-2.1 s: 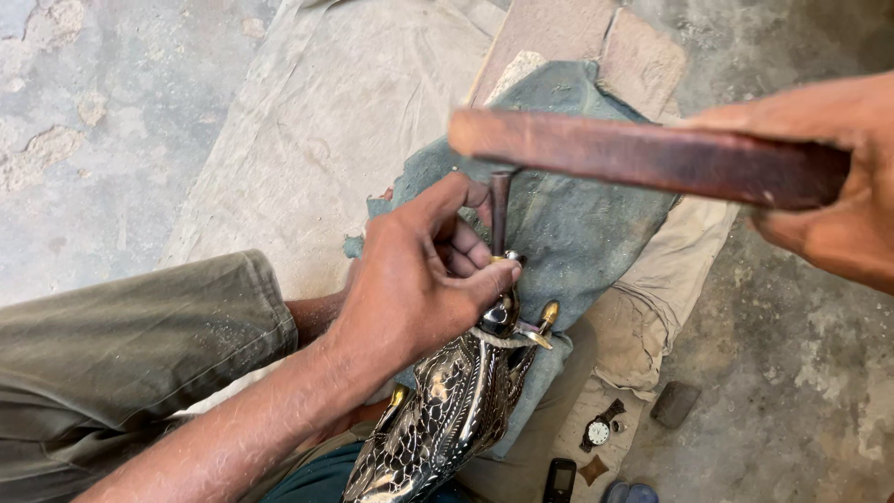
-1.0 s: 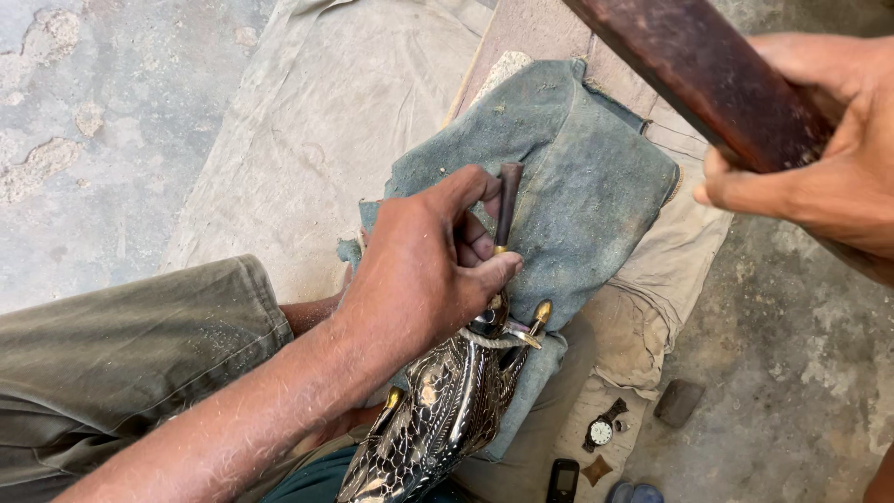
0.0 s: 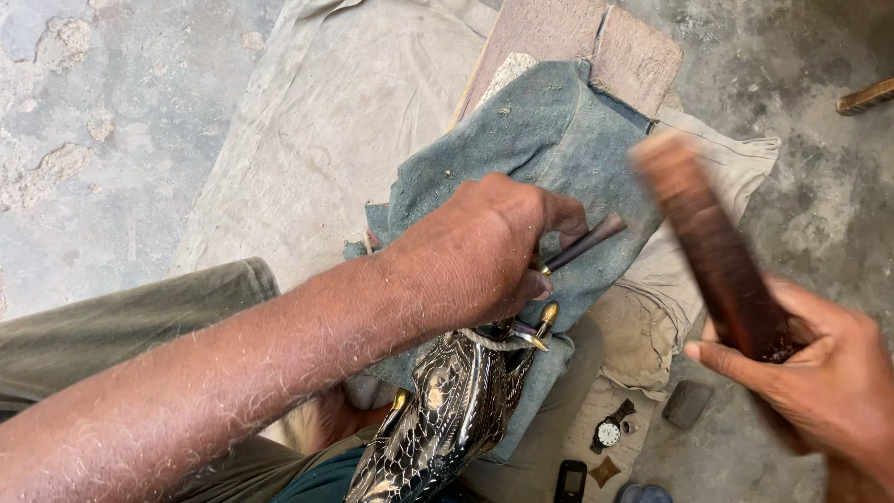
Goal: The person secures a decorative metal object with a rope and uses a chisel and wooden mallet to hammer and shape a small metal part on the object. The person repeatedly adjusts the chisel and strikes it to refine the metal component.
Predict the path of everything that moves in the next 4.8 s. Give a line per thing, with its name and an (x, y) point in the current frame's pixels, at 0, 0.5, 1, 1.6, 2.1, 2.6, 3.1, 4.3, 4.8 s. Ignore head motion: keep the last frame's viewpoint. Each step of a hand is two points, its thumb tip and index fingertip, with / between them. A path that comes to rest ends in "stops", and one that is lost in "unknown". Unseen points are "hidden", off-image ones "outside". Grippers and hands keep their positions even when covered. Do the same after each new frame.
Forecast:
dark wooden mallet stick: (719, 279) (782, 348) (788, 403) (732, 430) (749, 411) (774, 370) (841, 375) (655, 128) (578, 148)
small metal chisel: (578, 247) (601, 286) (610, 283) (610, 318) (613, 287) (584, 250) (588, 283) (488, 215) (465, 224)
left hand: (548, 290)/(582, 226) (552, 313)/(609, 270) (564, 304)/(624, 276) (549, 323)/(654, 315) (560, 302)/(632, 283) (539, 290)/(588, 247) (538, 309)/(622, 259) (503, 275)/(491, 221) (495, 274)/(466, 257)
right hand: (711, 337)/(732, 283) (677, 405)/(701, 386) (645, 444)/(686, 412) (651, 457)/(695, 452) (647, 455)/(676, 451) (682, 441)/(729, 404) (740, 434)/(774, 414) (702, 168)/(666, 105) (699, 168)/(620, 103)

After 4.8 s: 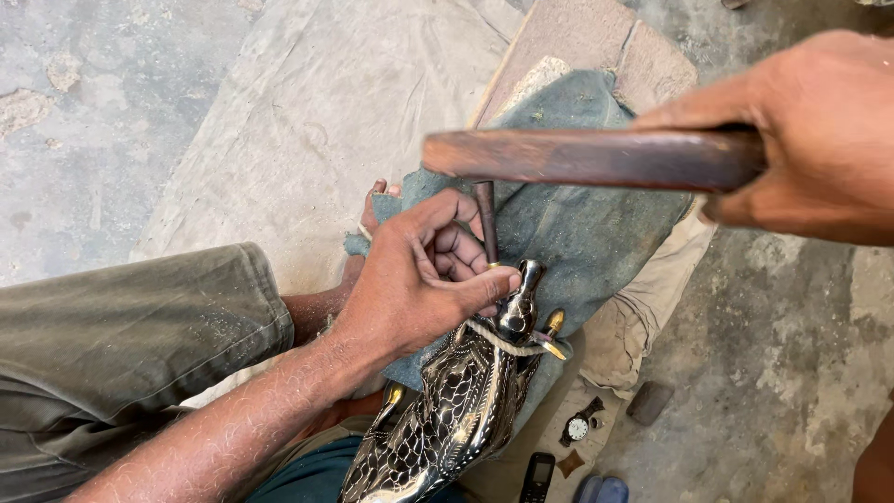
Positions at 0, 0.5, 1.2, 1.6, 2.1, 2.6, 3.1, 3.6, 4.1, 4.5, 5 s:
dark wooden mallet stick: (598, 158) (636, 170) (721, 183) (686, 152) (705, 128) (702, 222) (810, 236) (752, 320) (667, 390) (706, 411) (735, 442)
small metal chisel: (487, 224) (491, 233) (495, 247) (500, 242) (540, 232) (570, 240) (590, 251) (614, 286) (622, 315) (623, 325) (624, 345)
left hand: (514, 276)/(486, 256) (519, 283)/(487, 263) (531, 285)/(481, 270) (533, 286)/(489, 270) (544, 292)/(523, 249) (551, 298)/(549, 247) (563, 303)/(570, 258) (572, 288)/(605, 276) (581, 298)/(601, 298) (588, 307)/(598, 307) (564, 346)/(615, 333)
right hand: (712, 190)/(644, 118) (720, 190)/(659, 121) (762, 280)/(774, 174) (765, 238)/(755, 155) (751, 234)/(734, 149) (746, 294)/(728, 220) (733, 324)/(759, 290) (683, 404)/(696, 357) (635, 442)/(655, 419) (608, 451)/(641, 428) (616, 458)/(655, 440)

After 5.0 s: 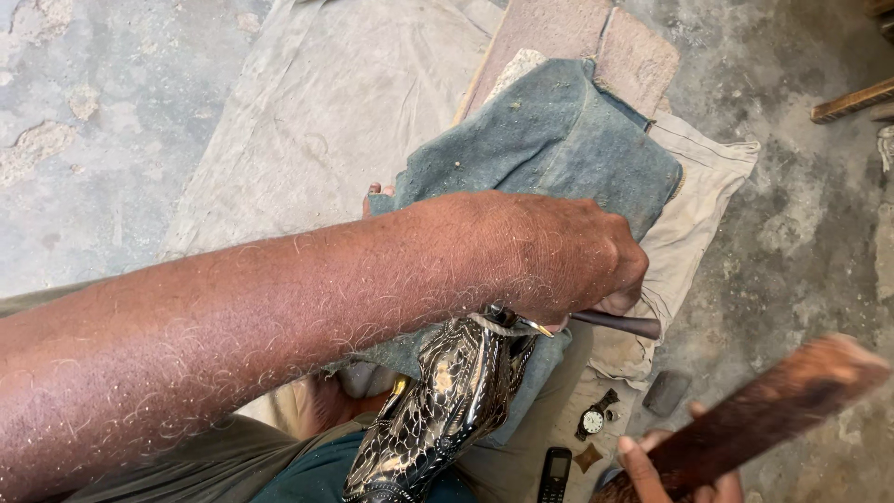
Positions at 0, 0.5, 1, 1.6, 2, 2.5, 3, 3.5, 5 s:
dark wooden mallet stick: (747, 423) (691, 412) (609, 482) (630, 373) (689, 369) (861, 321) (779, 210) (692, 311) (580, 321)
small metal chisel: (615, 323) (616, 343) (495, 241) (464, 320) (488, 254) (535, 256) (527, 277) (527, 290) (478, 324)
left hand: (555, 327)/(605, 312) (574, 320)/(632, 332) (494, 307)/(525, 253) (464, 350)/(478, 315) (488, 316)/(482, 292) (528, 308)/(545, 235) (520, 318)/(525, 261) (518, 321)/(535, 272) (446, 360)/(476, 321)
right hand: (627, 446)/(667, 425) (640, 441)/(668, 414) (586, 442)/(608, 434) (517, 405)/(550, 357) (592, 420)/(615, 366) (710, 398)/(746, 361) (820, 388)/(799, 295) (784, 384)/(800, 311) (540, 407)/(545, 352)

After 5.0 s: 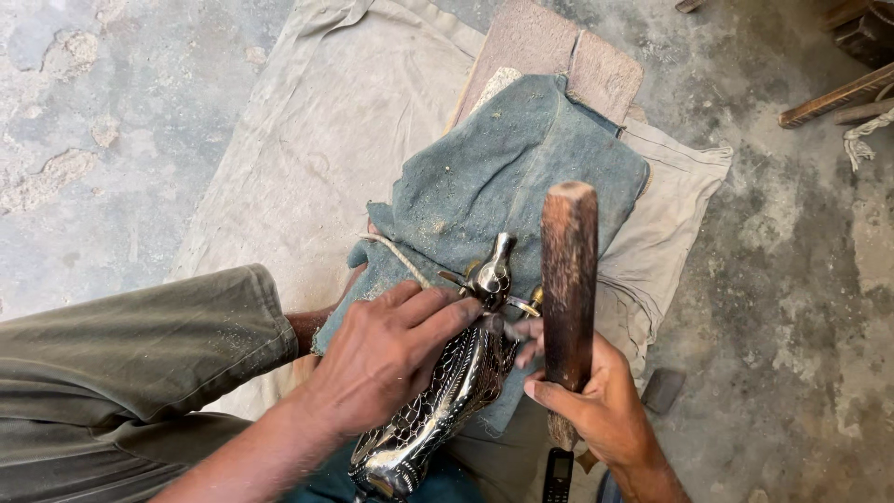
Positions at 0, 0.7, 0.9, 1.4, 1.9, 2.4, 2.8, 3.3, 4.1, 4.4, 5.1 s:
dark wooden mallet stick: (567, 307) (616, 296) (653, 264) (680, 278) (685, 312) (680, 318) (772, 297) (678, 285) (863, 256) (731, 257) (675, 289)
small metal chisel: (471, 307) (505, 255) (508, 254) (511, 255) (463, 248) (469, 253) (521, 240) (524, 263) (510, 251) (521, 254) (516, 270)
thin beige rope: (492, 317) (516, 335) (498, 313) stops
left hand: (444, 342)/(469, 304) (504, 301)/(506, 246) (509, 299)/(509, 239) (507, 299)/(512, 246) (464, 294)/(470, 242) (470, 293)/(485, 240) (511, 279)/(532, 210) (507, 294)/(531, 242) (505, 286)/(522, 231) (512, 287)/(526, 231) (503, 300)/(520, 247)
right hand: (534, 390)/(537, 338) (582, 378)/(584, 336) (644, 364)/(669, 307) (733, 344)/(749, 270) (624, 379)/(642, 340) (625, 396)/(652, 336) (661, 387)/(682, 351) (732, 331)/(747, 273) (759, 348)/(783, 298) (780, 345)/(786, 288) (767, 345)/(768, 299)

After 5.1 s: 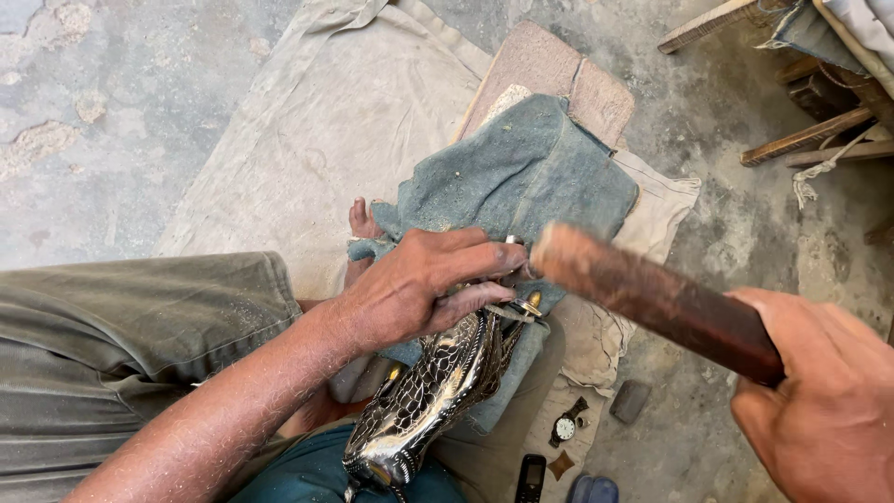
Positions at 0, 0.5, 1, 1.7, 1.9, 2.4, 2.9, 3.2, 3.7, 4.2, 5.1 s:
dark wooden mallet stick: (657, 300) (683, 314) (729, 289) (686, 224) (641, 238) (612, 259) (611, 278) (677, 246) (663, 261) (715, 264) (650, 283)
small metal chisel: (524, 272) (531, 288) (501, 259) (504, 243) (512, 256) (506, 261) (504, 266) (509, 283) (496, 258) (518, 260) (479, 251)
left hand: (511, 300)/(528, 252) (507, 298)/(538, 267) (508, 291)/(510, 257) (510, 282)/(508, 231) (517, 285)/(515, 240) (511, 290)/(508, 250) (511, 291)/(506, 260) (507, 299)/(511, 269) (513, 281)/(511, 237) (517, 291)/(524, 247) (498, 277)/(482, 242)
right hand: (734, 353)/(737, 312) (724, 369)/(734, 305) (726, 359)/(744, 314) (698, 334)/(705, 270) (699, 339)/(696, 274) (690, 349)/(689, 277) (695, 357)/(695, 283) (683, 362)/(694, 309) (716, 345)/(731, 303) (685, 362)/(707, 313) (684, 370)/(710, 314)

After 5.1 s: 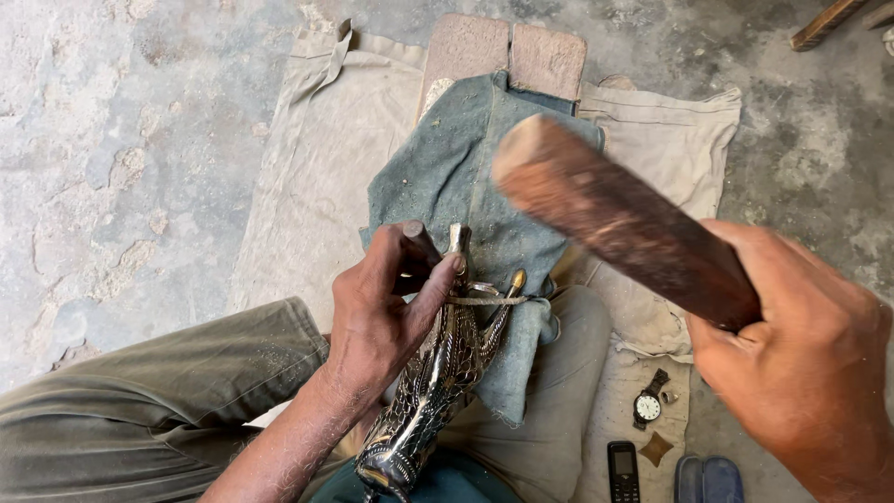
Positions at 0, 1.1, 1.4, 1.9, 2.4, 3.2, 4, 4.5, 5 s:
dark wooden mallet stick: (626, 224) (581, 177) (569, 197) (621, 171) (616, 196) (677, 152) (561, 349) (557, 378) (608, 396)
small metal chisel: (423, 245) (438, 245) (441, 244) (448, 255) (441, 251) (457, 252) hidden hidden (311, 244)
left hand: (451, 264)/(424, 235) (462, 266)/(436, 240) (464, 270)/(443, 232) (466, 272)/(449, 256) (466, 277)/(446, 251) (469, 276)/(452, 259) (367, 284)/(391, 296) (372, 302)/(397, 311) (325, 270)/(325, 248)
right hand: (694, 309)/(703, 238) (655, 277)/(651, 197) (661, 289)/(669, 224) (679, 301)/(682, 238) (685, 293)/(703, 236) (652, 259)/(655, 212) (551, 356)/(539, 348) (555, 380)/(540, 371) (581, 393)/(588, 386)

